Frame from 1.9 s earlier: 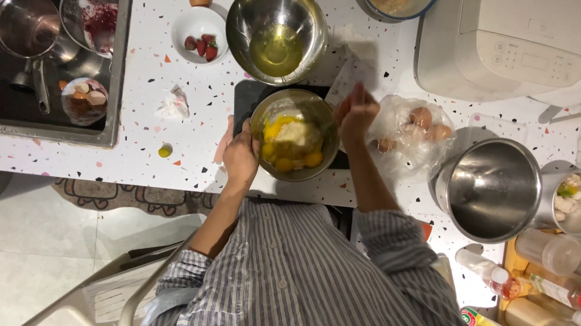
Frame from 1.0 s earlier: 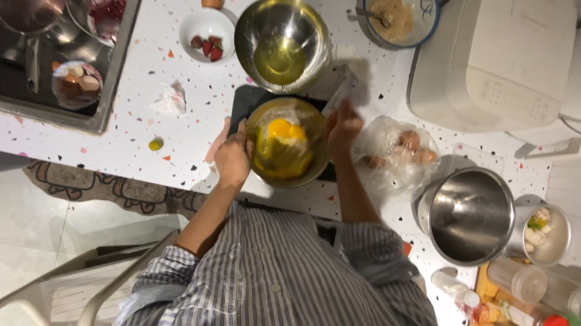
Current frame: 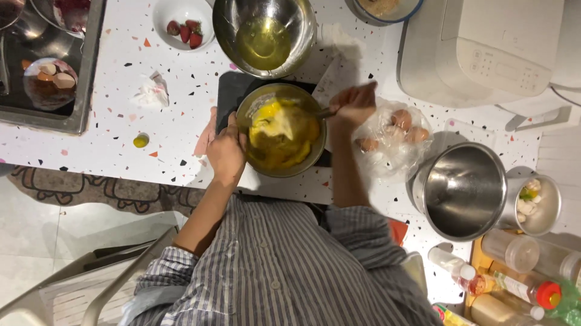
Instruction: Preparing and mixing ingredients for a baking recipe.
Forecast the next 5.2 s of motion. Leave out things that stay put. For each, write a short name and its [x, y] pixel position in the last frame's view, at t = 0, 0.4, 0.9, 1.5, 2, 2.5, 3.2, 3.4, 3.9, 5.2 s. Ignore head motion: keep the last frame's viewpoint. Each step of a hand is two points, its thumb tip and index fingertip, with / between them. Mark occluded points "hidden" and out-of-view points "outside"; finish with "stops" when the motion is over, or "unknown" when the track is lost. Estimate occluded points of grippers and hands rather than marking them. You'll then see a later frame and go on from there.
metal whisk: [316, 115] [302, 129] [309, 111] [305, 118] [299, 140] [305, 111] [295, 119] [311, 115] [292, 131] [299, 118]
right hand: [338, 104]/[324, 119] [336, 106]/[332, 109] [369, 75]/[344, 95] [342, 81]/[333, 106] [349, 89]/[334, 112] [335, 101]/[325, 124] [351, 89]/[332, 105] [345, 82]/[333, 106] [342, 96]/[322, 114] [359, 78]/[341, 94]

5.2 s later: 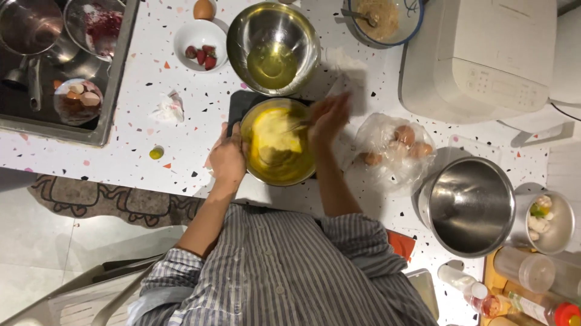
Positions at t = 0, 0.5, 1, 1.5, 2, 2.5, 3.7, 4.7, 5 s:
metal whisk: [301, 125] [303, 144] [307, 119] [301, 140] [303, 108] [286, 134] [301, 136] [291, 139] [282, 130]
left hand: [242, 141]/[237, 123] [241, 137]/[236, 121] [241, 139]/[236, 123] [239, 140]/[233, 122] [237, 138]/[233, 123] [235, 143]/[228, 125] [237, 139]/[226, 116] [239, 139]/[231, 120] [240, 140]/[230, 117]
right hand: [360, 90]/[342, 104] [367, 85]/[347, 101] [360, 90]/[340, 106] [323, 98]/[317, 118] [312, 96]/[303, 114] [331, 96]/[319, 115] [317, 76]/[313, 99] [309, 66]/[308, 71] [314, 82]/[306, 108]

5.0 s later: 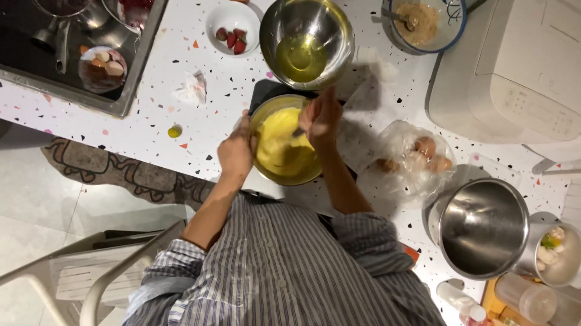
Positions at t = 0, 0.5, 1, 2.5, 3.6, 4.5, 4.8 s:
metal whisk: [296, 134] [320, 138] [320, 112] [319, 116] [305, 141] [317, 149] [338, 139]
metal bowl of egg yolk batter: [289, 139] [293, 146] [292, 145] [295, 137] [299, 145] stops
left hand: [252, 139]/[246, 115] [255, 139]/[250, 119] [254, 140]/[253, 123] [256, 136]/[252, 118] [261, 137]/[258, 118] [266, 136]/[263, 119] [267, 139]/[263, 119]
right hand: [333, 90]/[322, 115] [360, 77]/[344, 97] [366, 77]/[350, 94] [342, 79]/[336, 98] [323, 105]/[314, 122] [346, 103]/[337, 124] [387, 97]/[371, 110]

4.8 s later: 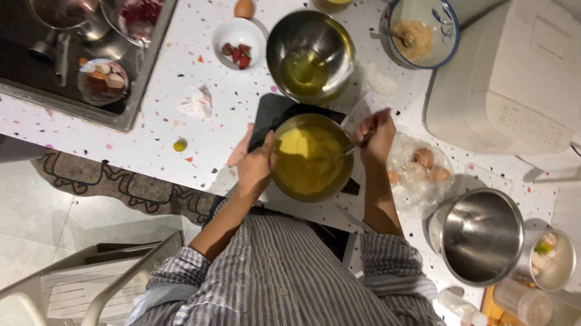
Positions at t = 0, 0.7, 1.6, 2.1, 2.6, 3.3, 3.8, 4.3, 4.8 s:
metal whisk: [345, 150] [249, 63] stops
metal bowl of egg yolk batter: [310, 158] [231, 86] stops
steel bowl of egg whites: [310, 57] [310, 57] [310, 57] [310, 57] [310, 57] [310, 57] [310, 57] [310, 57] outside
left hand: [274, 150]/[270, 132] [82, 68]/[77, 55] outside outside outside [92, 5]/[92, 12] [120, 7]/outside [180, 17]/[183, 19] outside
right hand: [390, 110]/[375, 122] outside outside outside outside outside [100, 77]/[113, 77] [192, 244]/[212, 252] [247, 248]/[264, 254]

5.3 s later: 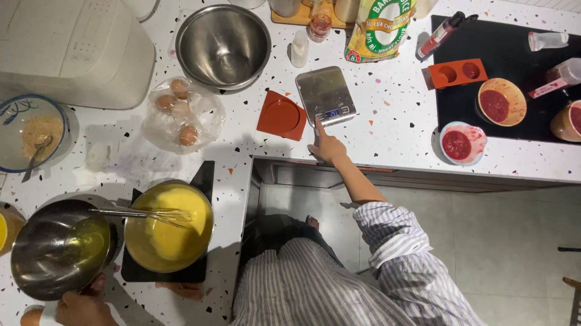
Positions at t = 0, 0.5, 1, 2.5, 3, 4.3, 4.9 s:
steel bowl of egg whites: [62, 249] hidden hidden outside hidden hidden hidden
right hand: [310, 148]/[319, 118] [314, 155]/[316, 130] [354, 174]/[352, 151] [369, 267]/[379, 269] [402, 313]/[399, 313] outside outside

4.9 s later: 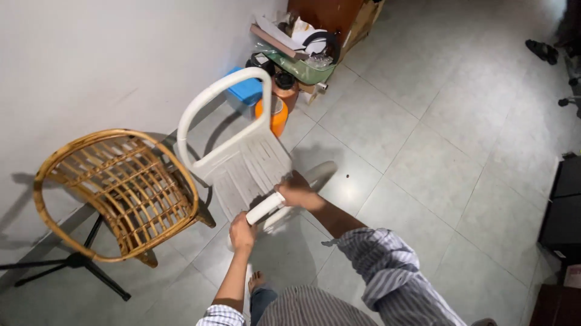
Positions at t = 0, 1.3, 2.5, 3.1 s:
left hand: [255, 229]/[248, 216] [452, 68]/[444, 48] outside outside
right hand: [285, 208]/[283, 198] outside outside outside

